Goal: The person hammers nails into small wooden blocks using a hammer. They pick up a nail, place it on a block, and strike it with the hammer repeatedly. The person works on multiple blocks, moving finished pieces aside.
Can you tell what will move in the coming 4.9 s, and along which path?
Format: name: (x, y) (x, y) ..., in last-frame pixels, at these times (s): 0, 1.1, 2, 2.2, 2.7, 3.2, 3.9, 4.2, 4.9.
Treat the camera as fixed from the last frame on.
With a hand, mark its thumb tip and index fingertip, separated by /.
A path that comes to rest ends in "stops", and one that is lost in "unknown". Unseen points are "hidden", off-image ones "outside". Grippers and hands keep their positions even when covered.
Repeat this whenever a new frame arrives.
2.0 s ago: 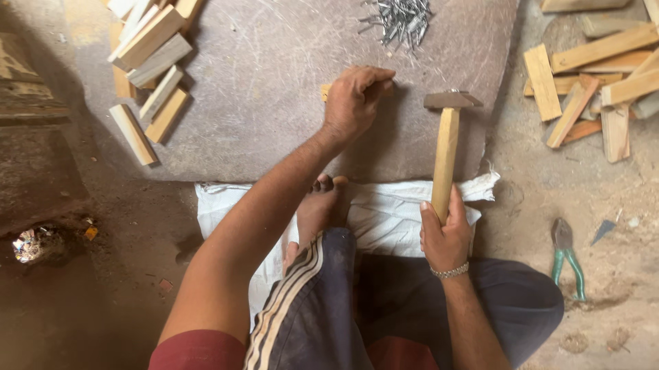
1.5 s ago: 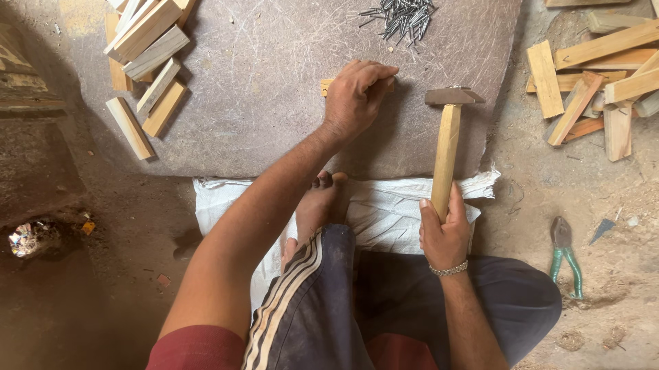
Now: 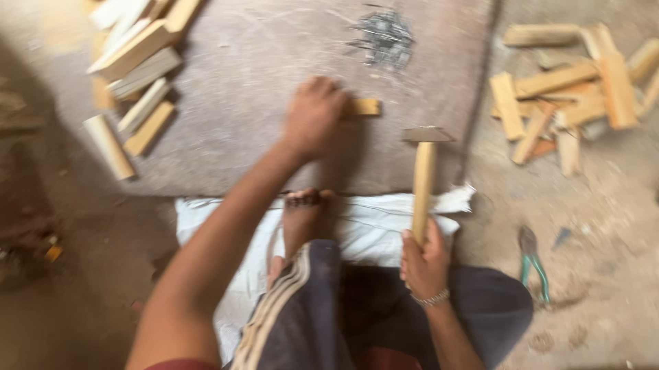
wooden-handled hammer: (423, 185) (438, 160) (431, 170) (429, 170) (428, 169) (406, 153) (425, 171) (424, 173) (428, 145)
golden wooden block: (150, 127) (162, 87) (351, 115) (350, 109) (353, 108) (353, 108) (345, 104) stops
left hand: (348, 124)/(350, 103) (163, 105)/(143, 89) (341, 127)/(338, 103) (343, 123)/(340, 107) (350, 47)/(341, 46) (347, 132)/(353, 121) (374, 99)/(377, 91) (373, 98)/(377, 92) (374, 105)/(369, 56)
right hand: (404, 234)/(414, 214) (415, 204)/(414, 184) (412, 210)/(411, 190) (410, 211)/(410, 191) (408, 213)/(409, 193) (393, 203)/(415, 178) (408, 220)/(416, 194) (407, 221)/(415, 196) (408, 205)/(437, 175)

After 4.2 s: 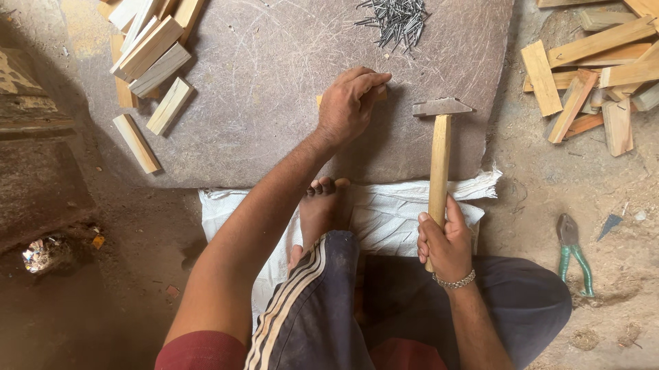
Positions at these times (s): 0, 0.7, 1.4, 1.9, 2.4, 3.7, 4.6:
wooden-handled hammer: (440, 162) (435, 134) (425, 139) (446, 164) (449, 161) (445, 165) (459, 136)
golden wooden block: (352, 97) (349, 94) (355, 92) (340, 91) (365, 87) (356, 93) (354, 91)
left hand: (381, 86)/(386, 80) (383, 93)/(371, 42) (373, 106)/(371, 42) (331, 78)/(308, 75) (365, 73)/(357, 64) (389, 78)/(393, 71) (388, 88)/(381, 47)
right hand: (421, 215)/(432, 187) (415, 199)/(446, 166) (414, 197)/(439, 173) (425, 211)/(444, 191) (426, 208)/(443, 187) (425, 215)/(440, 190) (432, 208)/(468, 177)

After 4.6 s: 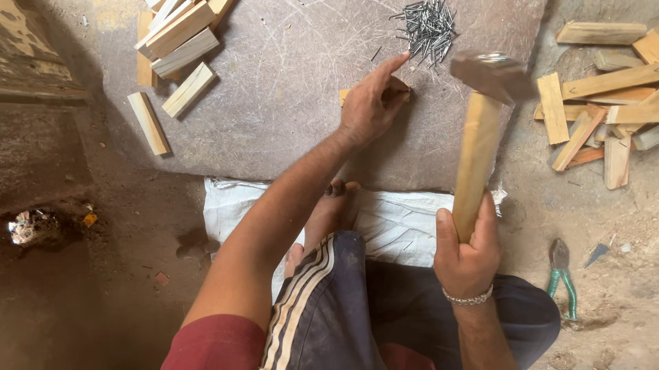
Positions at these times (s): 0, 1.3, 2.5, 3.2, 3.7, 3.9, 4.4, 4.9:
wooden-handled hammer: (477, 149) (457, 179) (464, 168) (454, 167) (445, 165) (447, 172) (445, 170) (448, 156)
golden wooden block: (374, 96) (461, 56) (630, 104) stops
pale yellow wooden block: (188, 89) (188, 89) (383, 107) (379, 104) (379, 104) (377, 106) (369, 102) (365, 102)
small steel nail: (376, 53) (376, 53) (376, 53) (372, 52) (388, 104) (408, 98) hidden hidden
left hand: (404, 97)/(404, 57) (458, 87)/(445, 76) (379, 108)/(383, 99) (374, 55)/(367, 58) (388, 111)/(393, 105) (401, 101)/(407, 95) (399, 93)/(403, 86) (401, 98)/(410, 83)
right hand: (444, 215)/(481, 188) (424, 224)/(431, 224) (429, 210)/(435, 209) (427, 207)/(448, 189) (425, 217)/(438, 198) (425, 223)/(439, 199) (424, 219)/(438, 196) (430, 214)/(448, 189)

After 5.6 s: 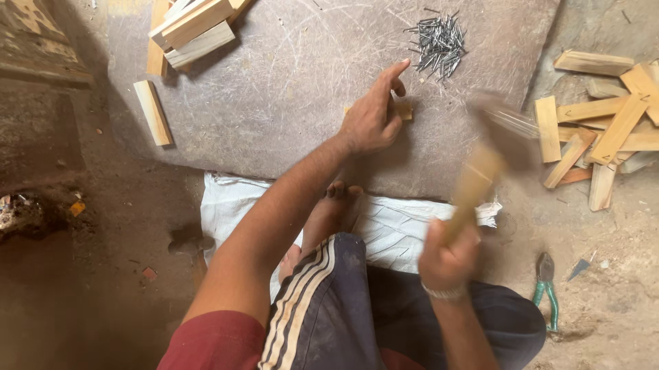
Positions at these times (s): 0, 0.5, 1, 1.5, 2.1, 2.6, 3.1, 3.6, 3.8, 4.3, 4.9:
wooden-handled hammer: (479, 175) (454, 189) (460, 187) (460, 185) (434, 168) (454, 190) (451, 186) (446, 180) (472, 157) (512, 180) (455, 204)
pale yellow wooden block: (378, 110) (382, 94) (366, 116) (388, 110) (388, 110) (375, 108) (373, 103) (370, 107) (371, 102) (375, 104) (387, 101)
left hand: (388, 117)/(404, 60) (395, 89)/(389, 84) (367, 121)/(371, 100) (404, 41)/(398, 47) (384, 121)/(394, 115) (408, 102)/(411, 96) (402, 95)/(408, 90) (403, 103)/(412, 87) (402, 106)/(404, 60) (388, 108)/(396, 58) (369, 112)/(372, 102)
right hand: (433, 217)/(446, 201) (432, 231)/(454, 209) (432, 227)/(443, 213) (431, 226)/(444, 211) (418, 216)/(442, 197) (429, 237)/(443, 216) (426, 230)/(440, 210) (429, 228)/(451, 206) (441, 221)/(472, 196) (453, 219)/(476, 209) (429, 246)/(438, 228)

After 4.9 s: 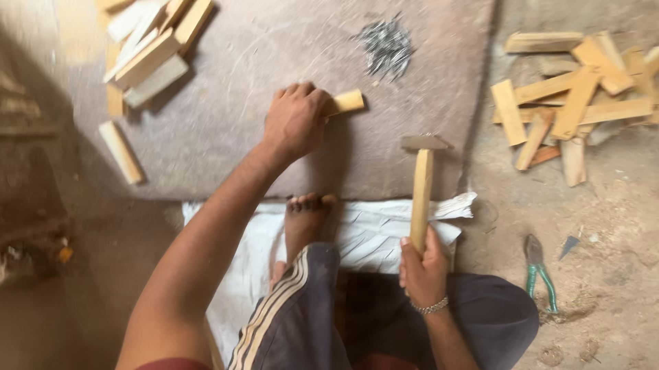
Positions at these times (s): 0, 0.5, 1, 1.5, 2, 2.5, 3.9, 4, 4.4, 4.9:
wooden-handled hammer: (422, 193) (427, 161) (433, 162) (434, 164) (430, 168) (420, 165) (411, 166) (412, 155) (402, 143) (409, 143)
pale yellow wooden block: (336, 104) hidden hidden hidden (593, 29) stops
cream and tan wooden block: (120, 152) (120, 152) (108, 112) (347, 107) (350, 108) (350, 108) (334, 108) (333, 106) (334, 107) (339, 102)
small steel nail: hidden hidden hidden hidden hidden (329, 54) (370, 99) (368, 96) (369, 97) hidden
left hand: (325, 116)/(327, 105) (369, 110)/(368, 82) (132, 118)/(139, 114) (339, 120)/(341, 111) (366, 34)/(359, 31) (327, 62)/(322, 62) (366, 99)/(368, 91) (366, 103)/(367, 82) (368, 104)/(356, 58) (355, 108)/(358, 68)
right hand: (403, 238)/(409, 219) (403, 206)/(407, 203) (409, 204)/(411, 203) (411, 208)/(411, 204) (407, 212)/(410, 200) (400, 209)/(417, 186) (398, 215)/(411, 189) (405, 212)/(423, 187) (399, 200)/(421, 177) (400, 197)/(420, 176)

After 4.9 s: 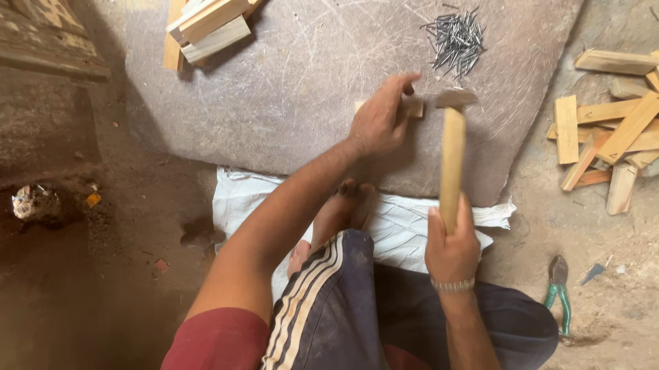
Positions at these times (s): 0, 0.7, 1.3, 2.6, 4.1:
wooden-handled hammer: (452, 159) (472, 189) (469, 186) (453, 183) (478, 170)
cream and tan wooden block: (389, 108) (386, 122) (403, 116) (403, 116) (393, 109)
small steel nail: hidden hidden hidden (407, 130) (426, 110)
left hand: (401, 116)/(414, 77) (385, 129)/(377, 104) (410, 39)/(409, 40) (405, 136)/(407, 131) (421, 114)/(426, 78)
right hand: (434, 213)/(458, 194) (445, 232)/(458, 212) (442, 228)/(450, 212) (435, 226)/(459, 206) (451, 227)/(483, 204)

